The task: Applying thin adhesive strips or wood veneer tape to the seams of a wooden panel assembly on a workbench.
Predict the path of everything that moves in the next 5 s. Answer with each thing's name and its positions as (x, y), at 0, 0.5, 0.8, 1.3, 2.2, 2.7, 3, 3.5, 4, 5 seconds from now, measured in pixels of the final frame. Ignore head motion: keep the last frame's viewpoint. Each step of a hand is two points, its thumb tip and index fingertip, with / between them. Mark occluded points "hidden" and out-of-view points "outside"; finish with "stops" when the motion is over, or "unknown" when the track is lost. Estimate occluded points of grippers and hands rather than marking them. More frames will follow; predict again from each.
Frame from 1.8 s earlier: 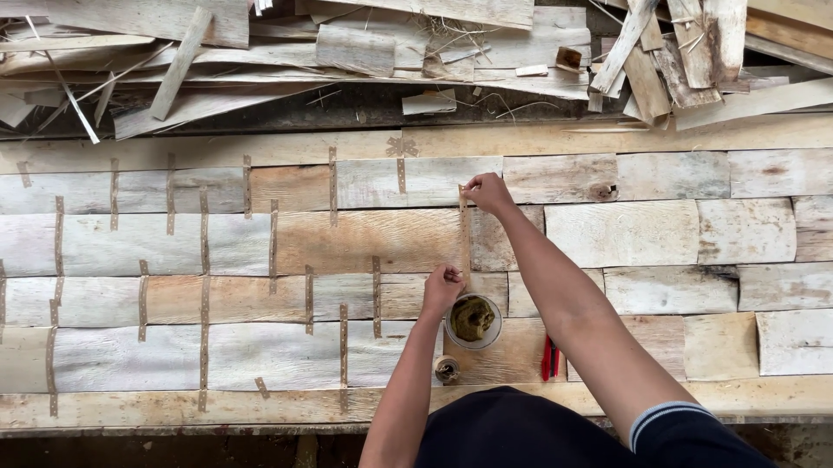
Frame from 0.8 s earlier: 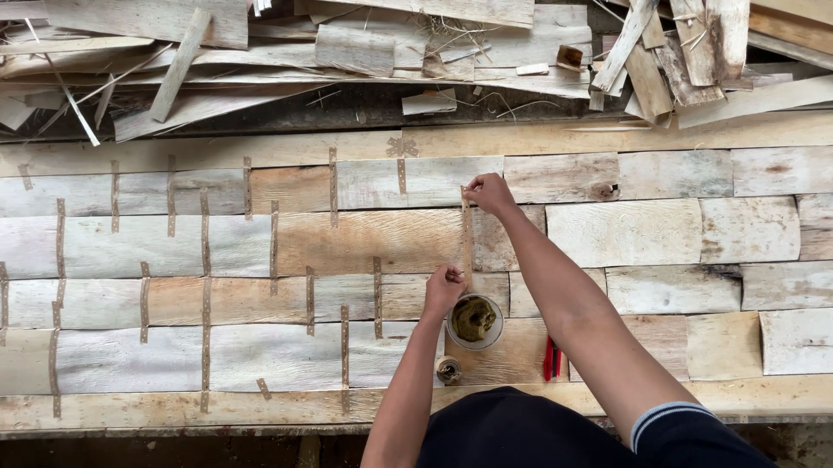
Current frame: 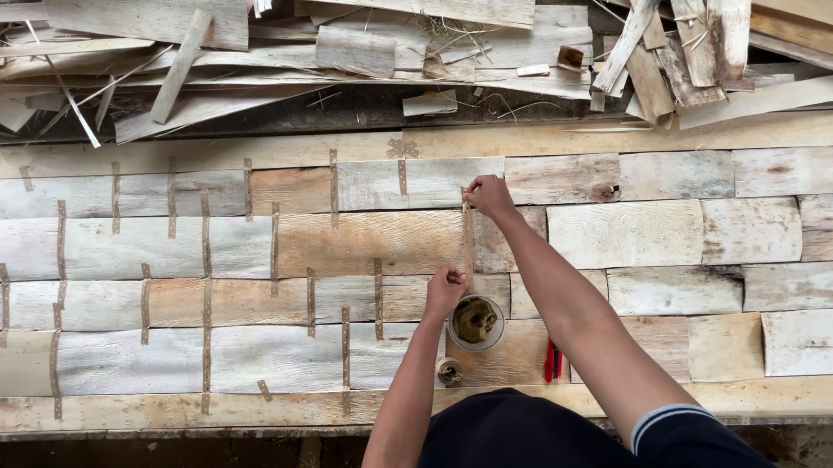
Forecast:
left hand: (465, 287)/(461, 277) (464, 287)/(461, 277) (464, 287)/(461, 277) (466, 287)/(461, 276) (465, 287)/(460, 278) (463, 287)/(458, 277) (463, 287)/(457, 277) (460, 284)/(458, 276) (457, 284)/(456, 277) (448, 255)/(458, 240)
right hand: (463, 200)/(465, 197) (463, 198)/(467, 195) (463, 199)/(469, 197) (468, 191)/(472, 192) (475, 295)/(478, 294) (494, 338)/(491, 333) (470, 299)/(470, 296) stops

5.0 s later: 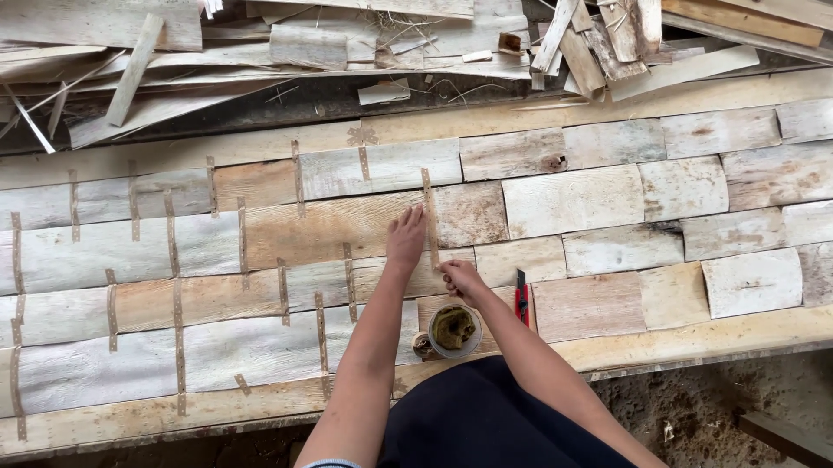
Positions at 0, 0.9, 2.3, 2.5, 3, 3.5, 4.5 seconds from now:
left hand: (418, 231)/(426, 216) (421, 206)/(426, 173) (423, 212)/(429, 198) (420, 217)/(429, 207) (422, 216)/(427, 199) (412, 214)/(424, 195) (419, 220)/(427, 211)

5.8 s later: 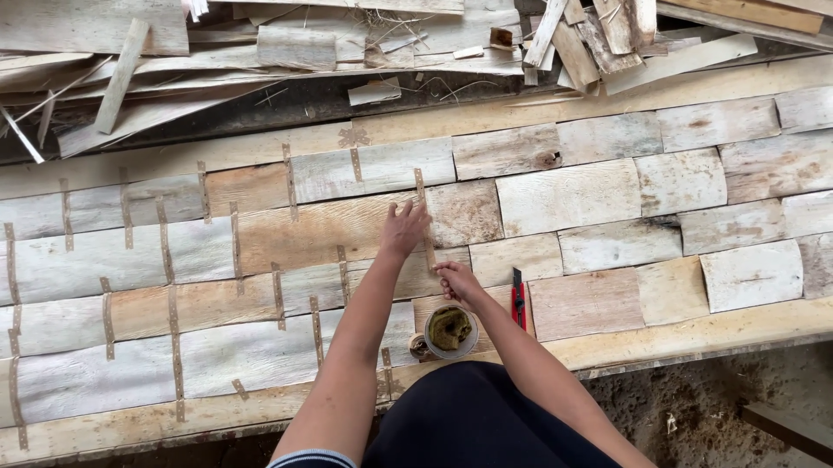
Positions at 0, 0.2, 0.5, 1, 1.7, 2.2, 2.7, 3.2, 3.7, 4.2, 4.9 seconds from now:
left hand: (418, 227)/(425, 220) (416, 219)/(424, 211) (412, 225)/(425, 219) (410, 235)/(425, 212) (411, 234)/(426, 229) (415, 262)/(430, 249) (427, 265)/(439, 248) (431, 269)/(438, 251) (431, 282)/(439, 262) (431, 286)/(439, 269) (429, 288)/(438, 269)
right hand: (438, 271)/(434, 269) (438, 271)/(434, 268) (438, 270)/(435, 268) (439, 271)/(435, 268) (439, 272)/(435, 269) (438, 272)/(435, 268) (439, 272)/(435, 267) (440, 272)/(437, 269) (441, 266)/(438, 272) (451, 282)/(431, 261) (434, 264)/(424, 244)

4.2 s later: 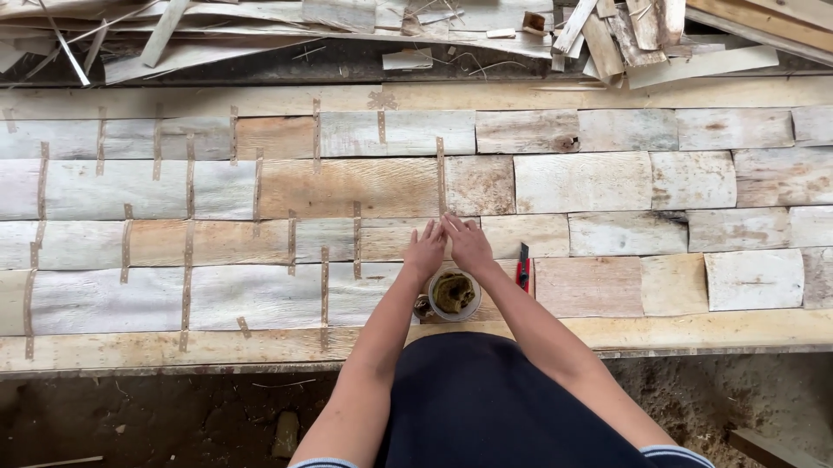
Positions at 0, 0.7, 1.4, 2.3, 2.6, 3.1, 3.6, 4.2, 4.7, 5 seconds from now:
left hand: (438, 247)/(447, 233) (436, 249)/(446, 233) (436, 249)/(450, 234) (434, 249)/(446, 233) (447, 232)/(451, 221) (483, 136)/(485, 109) (483, 142)/(478, 106) (484, 148)/(481, 121) stops
right hand: (458, 242)/(442, 220) (444, 223)/(436, 204) (444, 205)/(437, 171) (449, 178)/(445, 164) (514, 156)/(519, 140) (528, 127)/(542, 96) (533, 129)/(549, 95) (541, 125)/(570, 91) stops

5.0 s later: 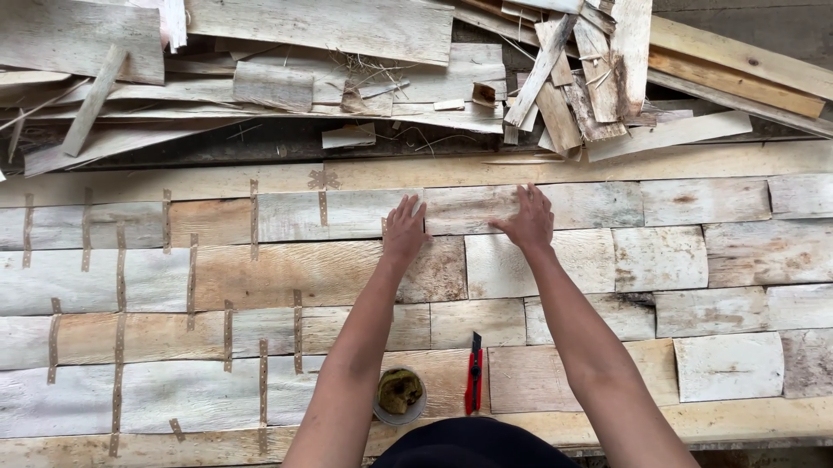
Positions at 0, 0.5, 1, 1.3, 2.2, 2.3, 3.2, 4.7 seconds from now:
small roll of brown tape: (366, 407) (366, 407) (365, 402) (367, 400) (320, 413) (323, 420) (318, 442) (317, 440)
red utility knife: (474, 374) (474, 374) (477, 382) (516, 379) stops
clear plastic cup with brown sponge: (400, 395) (400, 395) (400, 395) (400, 395) (403, 385) (392, 408) stops
left hand: (430, 241)/(425, 206) (389, 303)/(391, 296) (359, 411)/(363, 392) (372, 435)/(367, 401) (312, 445)/(306, 418) (316, 455)/(310, 426) outside/(312, 438) (304, 467)/(316, 440)
right hand: (488, 222)/(519, 188) (483, 311)/(490, 324) (465, 389)/(488, 385) (506, 385)/(525, 383) (423, 398)/(436, 380) (394, 413)/(404, 398) outside outside/(315, 449)

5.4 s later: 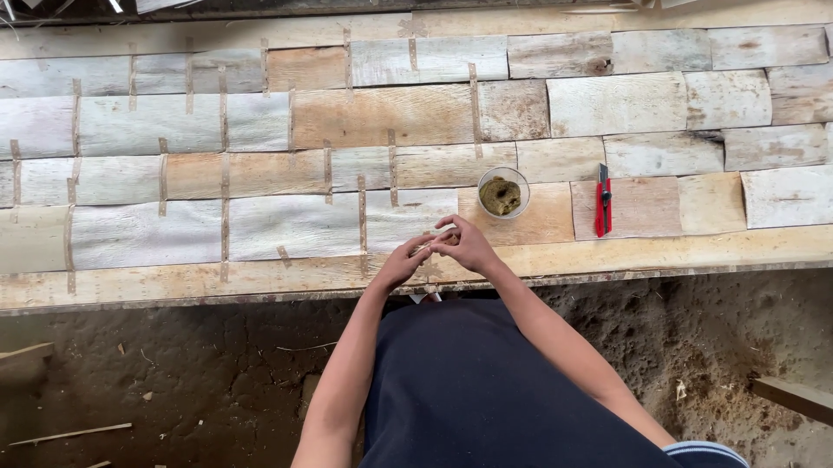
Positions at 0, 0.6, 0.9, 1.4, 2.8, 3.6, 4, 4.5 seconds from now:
right hand: (433, 249)/(437, 226) (439, 232)/(447, 212) (437, 227)/(450, 206) (459, 210)/(470, 200) (435, 236)/(438, 231) (443, 231)/(446, 222) (436, 241)/(441, 227) (431, 245)/(439, 240)

